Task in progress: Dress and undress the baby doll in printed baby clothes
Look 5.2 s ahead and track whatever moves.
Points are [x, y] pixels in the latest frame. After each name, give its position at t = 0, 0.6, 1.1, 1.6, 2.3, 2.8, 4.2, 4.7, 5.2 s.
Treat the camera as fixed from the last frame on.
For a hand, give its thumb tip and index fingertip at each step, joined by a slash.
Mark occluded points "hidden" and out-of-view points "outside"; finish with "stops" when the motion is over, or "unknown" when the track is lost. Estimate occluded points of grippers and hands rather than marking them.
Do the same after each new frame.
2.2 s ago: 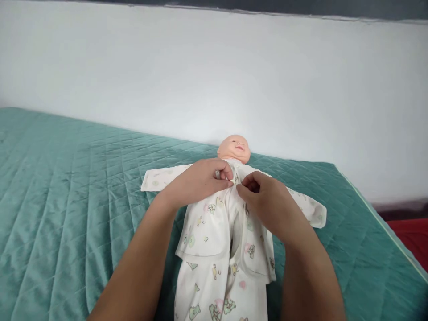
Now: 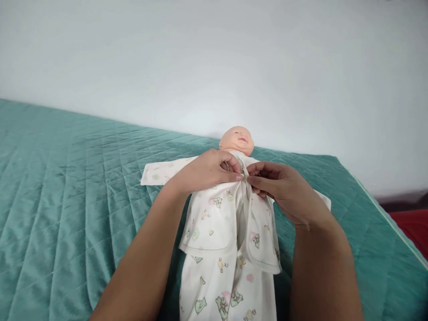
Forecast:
left hand: [244, 176]/[240, 178] [239, 178]/[237, 182] [235, 180]/[235, 183] [231, 181]/[236, 173] [236, 177]/[230, 183] [240, 177]/[240, 174] [247, 166]/[242, 173] [230, 178]/[239, 177] [235, 205]/[232, 202]
right hand: [246, 177]/[244, 176] [240, 183]/[242, 181] [239, 184]/[242, 182] [237, 182]/[242, 183] [240, 179]/[245, 184] [247, 173]/[253, 183] [250, 159]/[250, 175] [255, 190]/[245, 186] [237, 201]/[256, 211]

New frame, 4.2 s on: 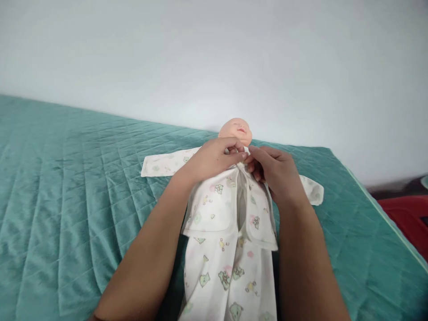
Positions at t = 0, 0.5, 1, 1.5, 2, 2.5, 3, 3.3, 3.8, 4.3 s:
left hand: [246, 155]/[241, 162] [230, 167]/[238, 166] [234, 191]/[232, 189] [239, 196]/[234, 195] [237, 192]/[236, 194] [244, 190]/[240, 192] [242, 188]/[238, 191] [241, 190]/[240, 192] [233, 190]/[240, 186] [227, 180]/[241, 186]
right hand: [248, 148]/[249, 164] [254, 176]/[244, 174] [236, 187]/[255, 197] [244, 191]/[263, 206] [246, 182]/[253, 200] [247, 185]/[246, 202] [253, 182]/[247, 190] [251, 181]/[248, 189] [247, 185]/[245, 188] [275, 172]/[276, 171]

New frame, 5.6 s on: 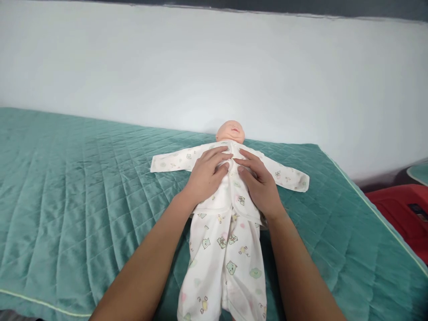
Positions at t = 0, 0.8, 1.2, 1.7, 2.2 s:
left hand: [227, 163]/[235, 156] [221, 159]/[227, 154] [193, 167]/[195, 153] [186, 208]/[193, 192] [186, 314]/[191, 290]
right hand: [239, 168]/[234, 162] [251, 164]/[249, 167] [265, 172]/[271, 160] [257, 232]/[258, 203] outside

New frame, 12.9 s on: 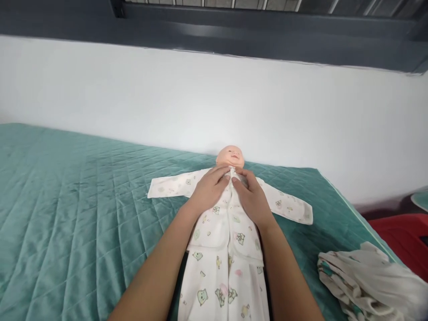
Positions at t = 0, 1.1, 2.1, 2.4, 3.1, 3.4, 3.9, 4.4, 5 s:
left hand: [228, 175]/[235, 169] [227, 177]/[237, 170] [232, 197]/[236, 199] [234, 211]/[232, 211] [231, 209]/[225, 210] [229, 209]/[231, 208] [230, 213]/[230, 209] [231, 212]/[231, 208] [239, 217]/[244, 221]
right hand: [234, 178]/[234, 171] [231, 183]/[229, 173] [237, 203]/[237, 201] [236, 204]/[237, 205] [232, 210]/[231, 211] [231, 209]/[233, 211] [231, 207]/[240, 202] [230, 208]/[239, 192] [241, 200]/[242, 197]

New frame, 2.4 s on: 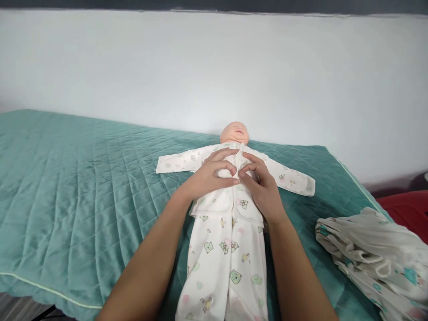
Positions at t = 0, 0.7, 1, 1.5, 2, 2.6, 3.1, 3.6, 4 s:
left hand: [239, 179]/[236, 180] [236, 177]/[230, 178] [234, 176]/[236, 176] [234, 180]/[235, 178] [236, 180]/[236, 177] [243, 184]/[248, 188] [235, 170]/[227, 170] [182, 152]/[184, 147] [212, 150]/[212, 146]
right hand: [241, 172]/[241, 174] [237, 177]/[236, 179] [236, 177]/[238, 178] [235, 176]/[245, 172] [235, 177]/[244, 163] [246, 168]/[246, 167] [272, 162]/[274, 173] [280, 168]/[285, 165] [263, 162]/[265, 154]

